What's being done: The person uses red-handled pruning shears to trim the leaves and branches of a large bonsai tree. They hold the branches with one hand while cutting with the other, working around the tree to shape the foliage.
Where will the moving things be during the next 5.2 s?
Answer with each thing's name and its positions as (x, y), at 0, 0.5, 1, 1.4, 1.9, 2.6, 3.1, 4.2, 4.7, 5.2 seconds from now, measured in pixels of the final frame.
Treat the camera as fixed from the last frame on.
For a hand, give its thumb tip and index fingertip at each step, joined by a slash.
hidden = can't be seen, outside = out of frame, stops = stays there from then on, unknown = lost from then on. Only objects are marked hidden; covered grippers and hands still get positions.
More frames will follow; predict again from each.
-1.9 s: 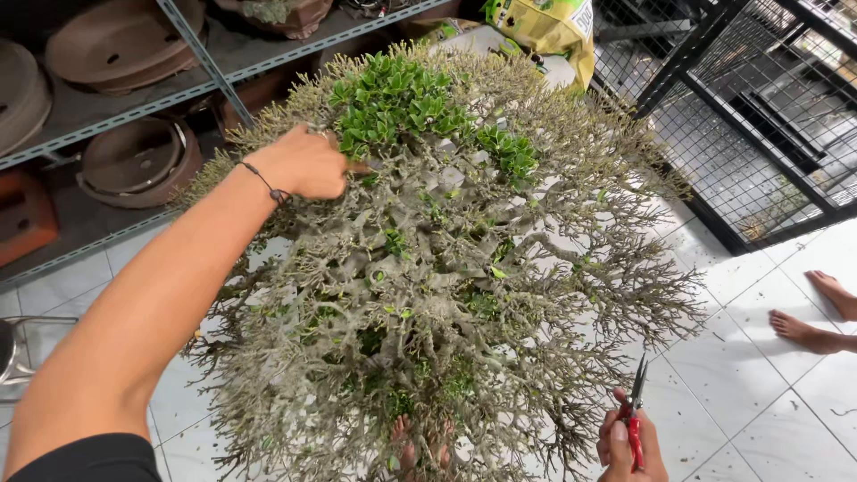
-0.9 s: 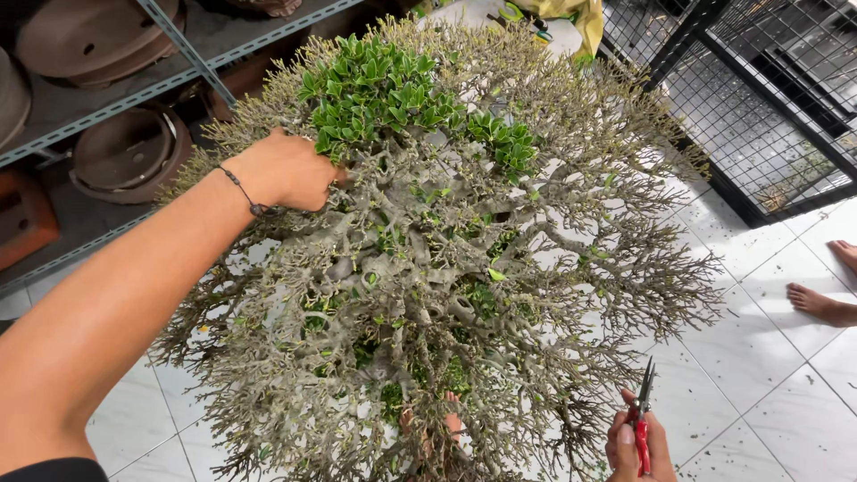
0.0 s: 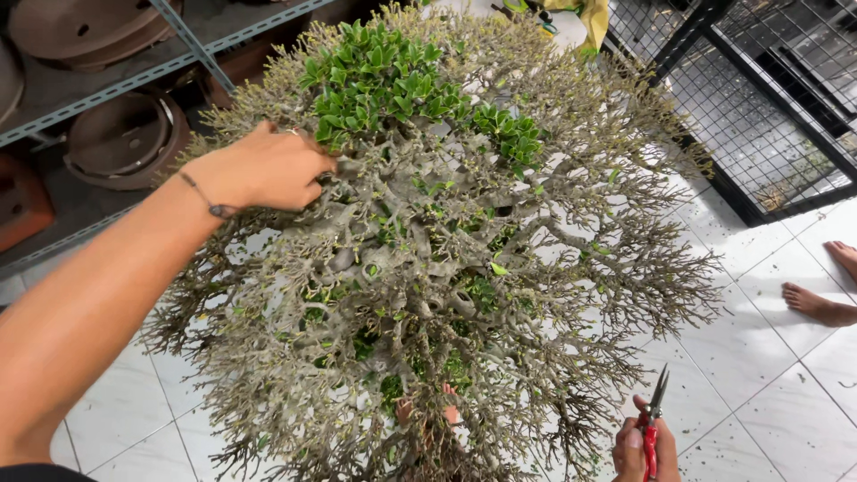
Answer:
red-handled pruning shears: (652, 422) (627, 416) (606, 431) (606, 428) (602, 435) (605, 460) (624, 462) (629, 461) (616, 466) outside
left hand: (311, 185)/(314, 187) (324, 305)/(348, 277) (314, 273)/(339, 245) (298, 251)/(343, 228) (311, 250)/(354, 244) (271, 214)/(286, 191) (274, 204)/(274, 185) (263, 204)/(304, 197) (243, 220)/(251, 193) (304, 212)/(302, 193)
right hand: (629, 436)/(637, 403) (612, 427)/(616, 396) (588, 449)/(589, 412) (590, 443)/(596, 416) (586, 447)/(593, 415) (590, 470)/(595, 432) (603, 480)/(612, 438) (607, 479)/(619, 438) outside/(609, 450) outside

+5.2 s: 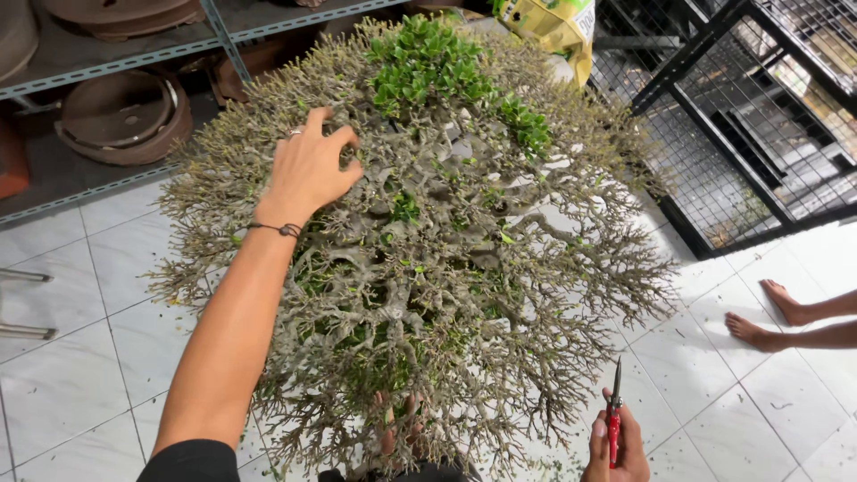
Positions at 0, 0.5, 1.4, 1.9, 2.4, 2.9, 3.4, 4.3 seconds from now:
red-handled pruning shears: (613, 411) (618, 426) (643, 455) (644, 459) (645, 459) (643, 464) (643, 462) (629, 447)
left hand: (357, 162)/(355, 146) (366, 162)/(362, 139) (440, 179)/(466, 172) (450, 181)/(453, 189) (467, 157)/(471, 158) (458, 157)/(469, 174) (461, 155)/(471, 162) (436, 182)/(442, 189)
right hand: (602, 422)/(609, 405) (605, 436)/(617, 414) (629, 463)/(644, 440) (632, 466)/(647, 443) (631, 466)/(647, 446) (633, 471)/(647, 452) (632, 470)/(646, 450) (617, 457)/(632, 434)

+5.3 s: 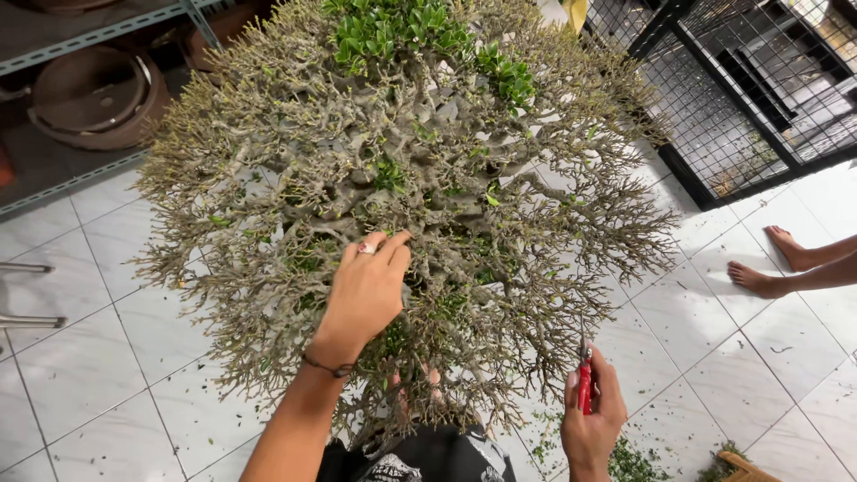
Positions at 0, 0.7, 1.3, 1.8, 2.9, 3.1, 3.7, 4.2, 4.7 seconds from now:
red-handled pruning shears: (585, 367) (581, 370) (567, 360) (549, 350) (555, 352) (565, 358) (572, 364) (564, 337) (527, 268)
left hand: (388, 267)/(401, 258) (381, 234)/(383, 226) (284, 300)/(288, 278) (213, 481)/(224, 477) (349, 250)/(355, 237) (348, 243)/(356, 234) (361, 249)/(360, 238) (338, 248)/(334, 256) (432, 274)/(430, 270)
right hand: (573, 374)/(587, 347) (568, 376)/(581, 348) (553, 368)/(568, 338) (539, 361)/(548, 326) (545, 360)/(551, 336) (554, 368)/(563, 345) (561, 372)/(570, 348) (553, 344)/(562, 323) (541, 267)/(508, 277)

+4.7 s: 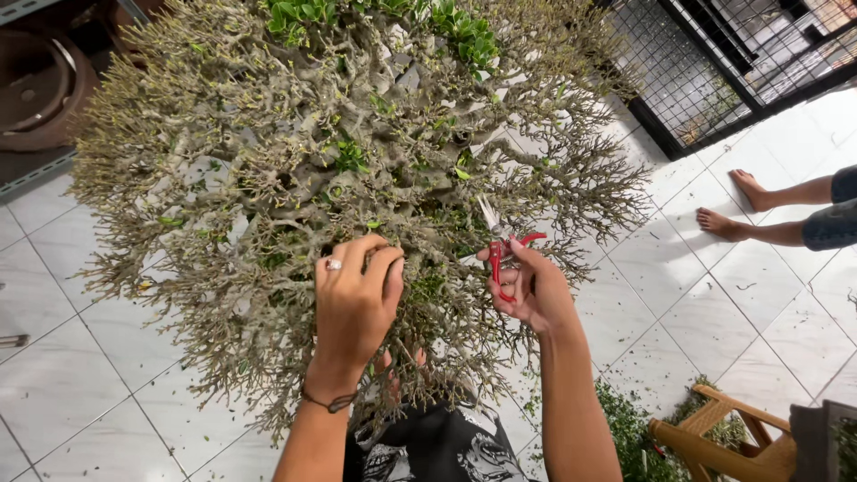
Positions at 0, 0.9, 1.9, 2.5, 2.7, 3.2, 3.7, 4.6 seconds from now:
red-handled pruning shears: (501, 242) (503, 231) (508, 224) (508, 224) (509, 223) (523, 204) (465, 152) (498, 145)
left hand: (401, 262)/(398, 257) (376, 311)/(370, 295) (358, 337)/(358, 316) (354, 337)/(355, 316) (352, 338)/(355, 318) (350, 338)/(354, 317) (336, 361)/(337, 342) (317, 383)/(317, 366)
right hand: (515, 241)/(483, 253) (501, 240)/(502, 241) (502, 231)/(513, 264) (503, 231)/(511, 265) (502, 228)/(508, 262) (514, 216)/(516, 243) (457, 179)/(465, 149) (485, 159)/(489, 142)

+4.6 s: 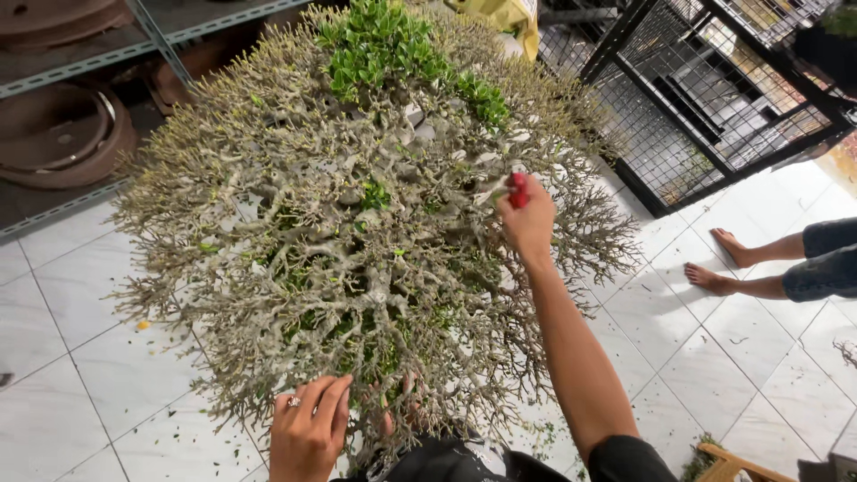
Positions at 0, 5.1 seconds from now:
left hand: (346, 395)/(348, 378) (689, 382)/(685, 375)

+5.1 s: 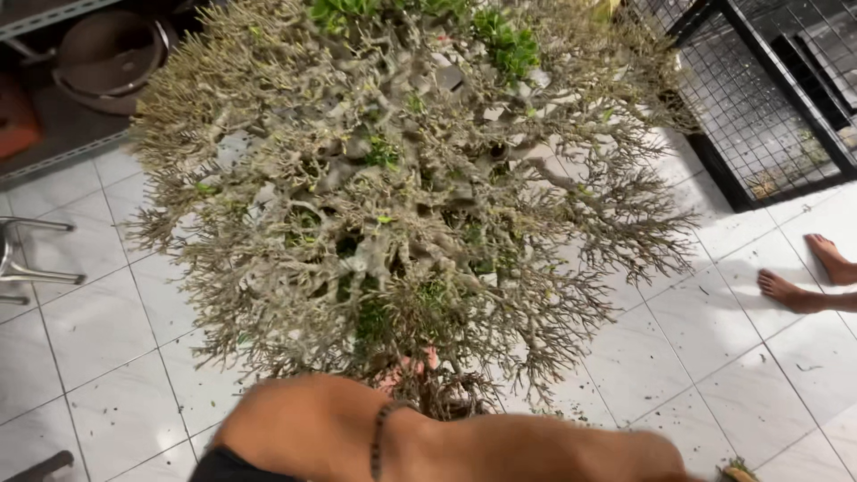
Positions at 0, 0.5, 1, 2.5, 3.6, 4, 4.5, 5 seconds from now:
red-handled pruning shears: hidden hidden hidden (450, 79) (457, 68) (455, 65) (461, 63) (459, 57)
left hand: (634, 456)/(638, 439) (556, 440)/(578, 473) (399, 351)/(395, 333) (405, 9)/(410, 7) stops

